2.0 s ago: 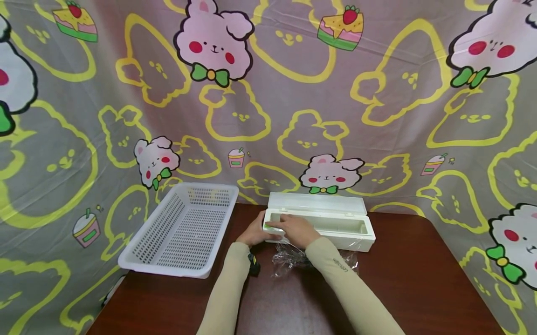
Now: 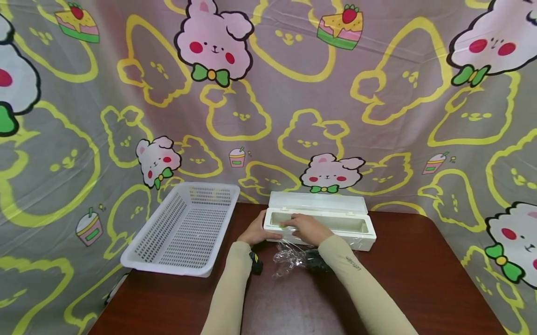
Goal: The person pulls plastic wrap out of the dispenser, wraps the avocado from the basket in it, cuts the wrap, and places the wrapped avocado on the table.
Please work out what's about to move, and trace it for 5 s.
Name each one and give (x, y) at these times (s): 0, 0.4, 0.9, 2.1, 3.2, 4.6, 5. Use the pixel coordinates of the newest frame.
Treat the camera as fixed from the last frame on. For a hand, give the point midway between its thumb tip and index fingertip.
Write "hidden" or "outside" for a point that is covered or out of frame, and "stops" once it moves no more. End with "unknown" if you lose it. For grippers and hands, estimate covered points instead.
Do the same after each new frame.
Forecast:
green slide cutter: (282, 225) (295, 225) (296, 225) (304, 226) (315, 226) (329, 228) (329, 228)
right hand: (286, 231) (298, 231) (299, 232) (306, 231) (315, 233) (330, 233) (330, 233)

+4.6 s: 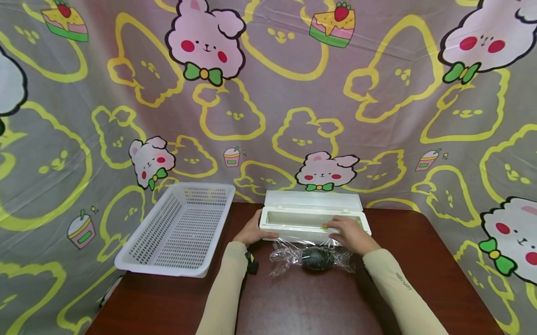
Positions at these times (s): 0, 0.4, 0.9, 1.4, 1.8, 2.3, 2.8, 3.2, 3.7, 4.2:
green slide cutter: (325, 226) (325, 226) (329, 226) (334, 227) (336, 227) (347, 228) (347, 227) (350, 228) (352, 228) (359, 227)
right hand: (325, 231) (325, 231) (329, 232) (334, 233) (335, 233) (346, 233) (347, 233) (351, 233) (352, 235) (359, 235)

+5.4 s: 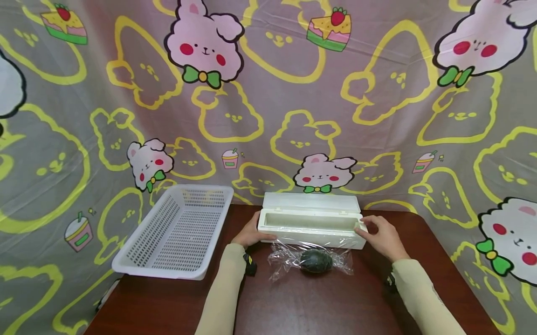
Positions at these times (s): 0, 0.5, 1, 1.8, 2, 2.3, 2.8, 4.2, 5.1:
clear plastic wrap sheet: (310, 258) (310, 258) (310, 258) (310, 258) (310, 258) (311, 261) (310, 261) (312, 266) (314, 273)
left hand: (270, 224) (270, 224) (270, 224) (270, 224) (267, 225) (269, 236) (281, 242) (286, 255) (280, 279)
right hand: (358, 227) (359, 225) (361, 227) (364, 230) (363, 241) (351, 246) (347, 246) (349, 242) (358, 265)

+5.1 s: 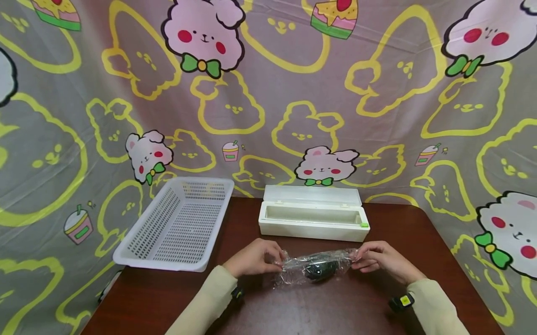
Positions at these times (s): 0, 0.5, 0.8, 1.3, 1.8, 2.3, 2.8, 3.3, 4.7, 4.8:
dark green avocado: (321, 267) (321, 267) (321, 267) (318, 265) (322, 262) (324, 263) (324, 259) stops
clear plastic wrap sheet: (315, 265) (317, 267) (319, 263) (326, 261) (326, 259) (328, 262) (325, 259) (322, 255) stops
left hand: (281, 271) (286, 283) (291, 279) (315, 270) (310, 258) (309, 258) (310, 258) (322, 255) (317, 257) (317, 257)
right hand: (358, 257) (355, 262) (353, 258) (353, 263) (352, 261) (347, 249) (326, 259) (331, 259) (321, 256) (321, 255)

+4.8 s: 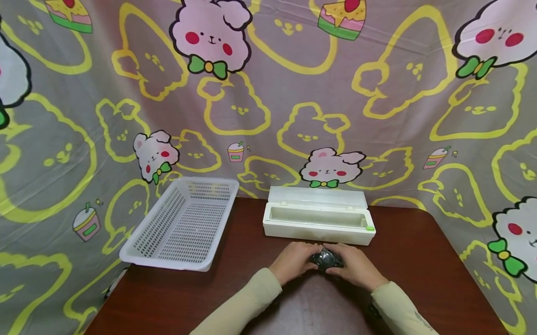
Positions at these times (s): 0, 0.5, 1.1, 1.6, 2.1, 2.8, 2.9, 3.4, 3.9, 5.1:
clear plastic wrap sheet: (326, 259) (325, 258) (325, 258) (326, 261) (325, 273) (320, 272) (320, 272) (320, 270) (318, 268) (318, 263)

